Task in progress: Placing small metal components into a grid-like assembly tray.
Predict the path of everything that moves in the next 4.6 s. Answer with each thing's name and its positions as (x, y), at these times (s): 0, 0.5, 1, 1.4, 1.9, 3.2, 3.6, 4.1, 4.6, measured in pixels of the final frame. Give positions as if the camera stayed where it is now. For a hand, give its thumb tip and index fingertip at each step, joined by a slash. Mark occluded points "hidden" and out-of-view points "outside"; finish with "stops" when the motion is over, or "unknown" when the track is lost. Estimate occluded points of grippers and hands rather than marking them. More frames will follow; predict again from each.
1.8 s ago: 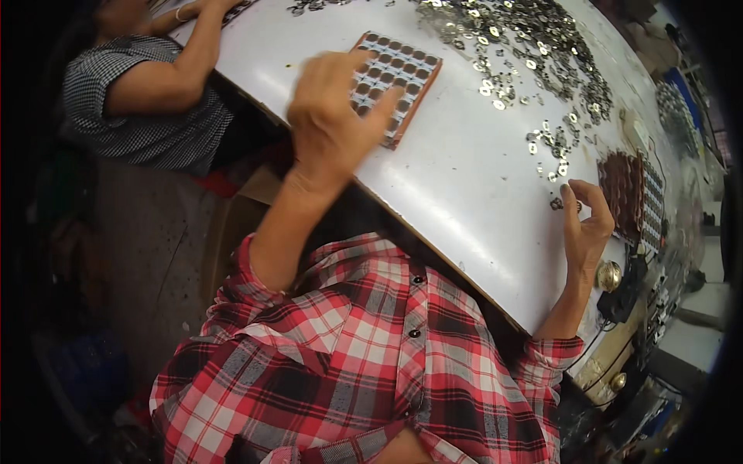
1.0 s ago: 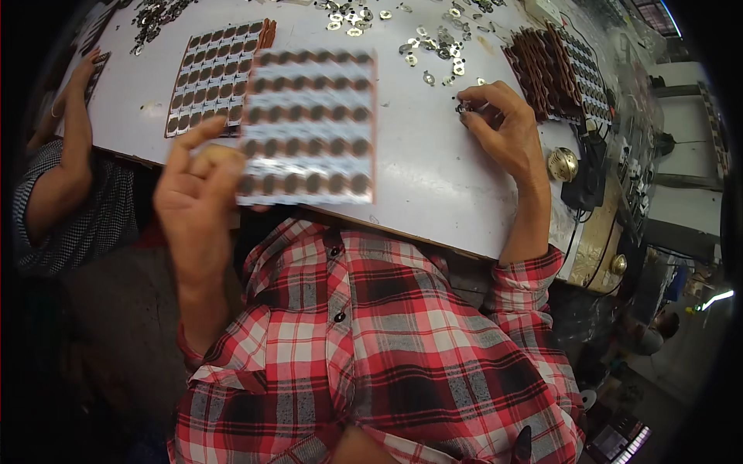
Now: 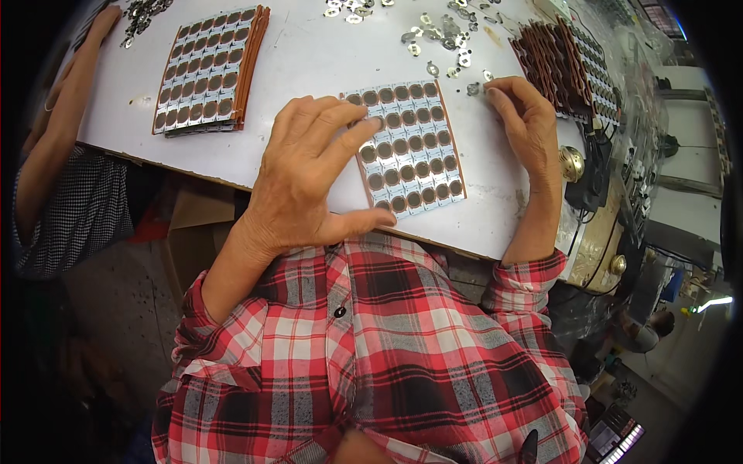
small round metal component: (488, 90) (455, 91) (358, 111) (351, 125) (344, 129) (343, 118) stops
left hand: (389, 218)/(373, 130) (376, 196)/(369, 130) (396, 212)/(382, 158) (405, 213)/(378, 158) (408, 209)/(379, 157) (400, 210)/(377, 158) stops
right hand: (491, 93)/(488, 85) (463, 86)/(458, 70) (381, 109)/(379, 98) (375, 127)/(370, 116) (377, 126)/(370, 122) (384, 113)/(378, 100) (389, 113)/(387, 103) (389, 114)/(385, 104) (384, 118)/(379, 112)

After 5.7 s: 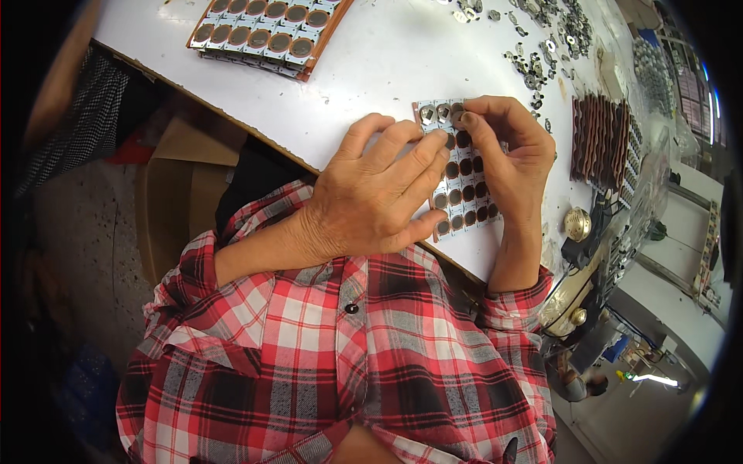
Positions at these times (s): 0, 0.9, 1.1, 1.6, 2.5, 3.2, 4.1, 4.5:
small round metal component: hidden hidden hidden (533, 131) (482, 115) (474, 111) stops
left hand: (430, 211)/(440, 155) (438, 250)/(436, 158) (456, 249)/(434, 155) (444, 248)/(430, 157) (437, 240)/(436, 157) (433, 238)/(437, 157) (440, 220)/(440, 147) (434, 237)/(430, 171)
right hand: (469, 118)/(470, 102) (471, 118)/(473, 106) (470, 118)/(470, 109) (549, 136)/(551, 121) (492, 112)/(487, 103) (478, 118)/(479, 97) (480, 117)/(483, 100) (462, 138)/(467, 125)

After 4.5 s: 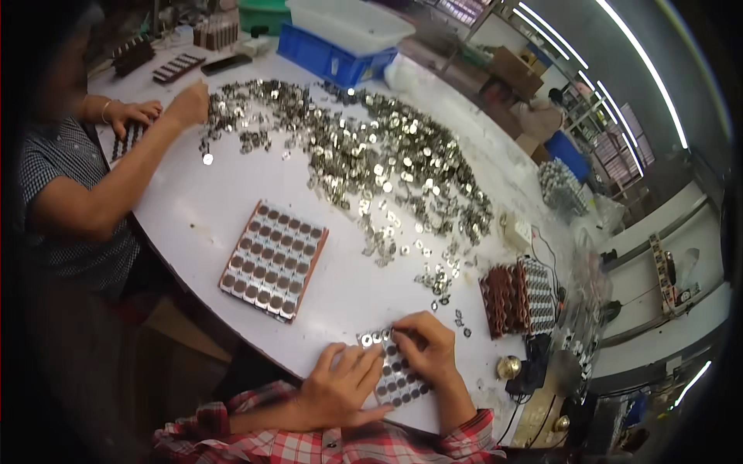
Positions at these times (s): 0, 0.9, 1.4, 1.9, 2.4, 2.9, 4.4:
pale blue grid tray with round pads: (397, 367) (397, 367) (397, 367) (399, 352) stops
small round metal component: hidden (440, 296) (415, 316) (404, 317) (406, 316) (400, 305) (400, 305)
small round metal component: hidden hidden hidden hidden hidden (443, 302) (412, 312)
left hand: (389, 401)/(377, 358) (388, 391)/(376, 346) (389, 389)/(377, 345) (392, 397)/(390, 350) stops
right hand: (398, 331)/(400, 322) (444, 296)/(445, 286) (418, 309)/(417, 297) (412, 312)/(412, 303) (414, 313)/(411, 304) (449, 296)/(453, 289) (418, 311)/(418, 300)

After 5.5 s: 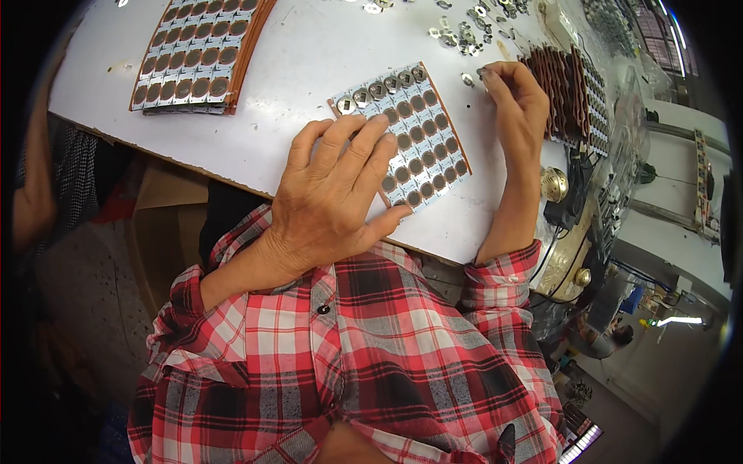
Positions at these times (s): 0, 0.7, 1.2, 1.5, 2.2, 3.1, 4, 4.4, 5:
small round metal component: (482, 73) (403, 104) (366, 119) (361, 114) stops
small round metal component: hidden hidden hidden hidden hidden (465, 59) (460, 86) (439, 93) (387, 141)
left hand: (394, 208)/(386, 141) (395, 198)/(390, 140) (394, 207)/(381, 176) (392, 206)/(387, 170) (390, 204)/(385, 165) (388, 205)/(382, 164) (387, 209)/(381, 166) (394, 209)/(392, 163) (368, 160)/(374, 137)
right hand: (486, 74)/(485, 69) (414, 103)/(408, 83) (383, 114)/(381, 97) (378, 109)/(378, 94) (386, 109)/(381, 93) (469, 63)/(476, 69) (460, 87)/(467, 60) (441, 98)/(446, 81) (399, 145)/(400, 135)

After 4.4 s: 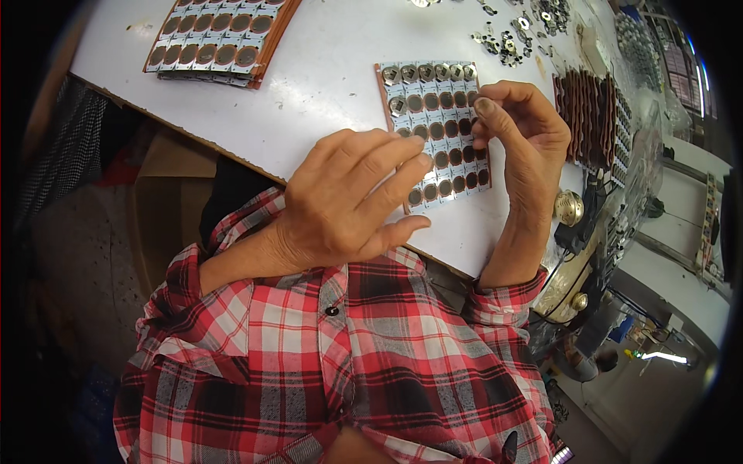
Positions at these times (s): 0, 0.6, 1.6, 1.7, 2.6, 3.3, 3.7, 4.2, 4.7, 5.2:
small round metal component: (477, 101) (413, 147) (431, 103) (418, 105) stops
small round metal component: hidden hidden hidden hidden hidden (505, 90) (443, 96) (434, 103) stops
left hand: (413, 212)/(422, 166) (398, 159)/(408, 136) (413, 212)/(424, 163) (413, 217)/(424, 164) (407, 224)/(425, 172) (414, 220)/(424, 164) (413, 218)/(423, 167) (413, 217)/(421, 166) (407, 214)/(415, 164) (409, 213)/(415, 164)
right hand: (479, 106)/(485, 89) (432, 148)/(436, 138) (450, 102)/(452, 90) (439, 103)/(437, 91) (430, 112)/(427, 103) (511, 94)/(508, 80) (450, 105)/(447, 91) (444, 105)/(444, 93) (451, 104)/(449, 90) (528, 111)/(526, 106)

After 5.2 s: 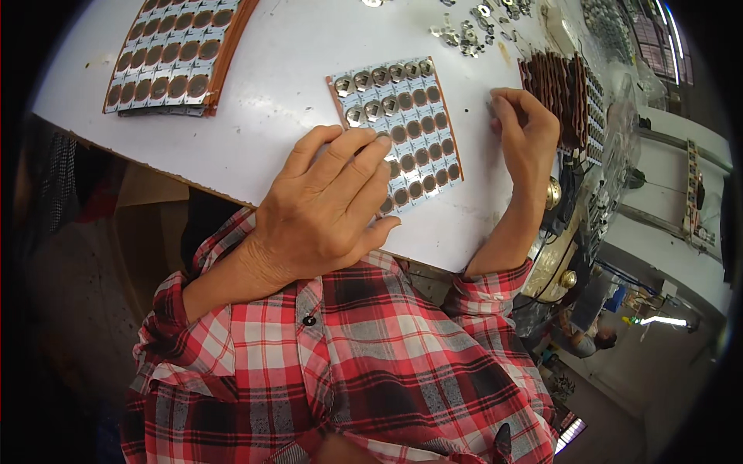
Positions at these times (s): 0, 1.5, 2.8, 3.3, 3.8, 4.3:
small round metal component: (493, 99) (415, 102) (404, 98) stops
small round metal component: hidden hidden (509, 134) (508, 133) (443, 93) (426, 98)
right hand: (496, 100)/(494, 95) (425, 96)/(427, 83) (530, 125)/(531, 118) (511, 133)/(513, 128) (446, 97)/(440, 90) (435, 103)/(426, 90)

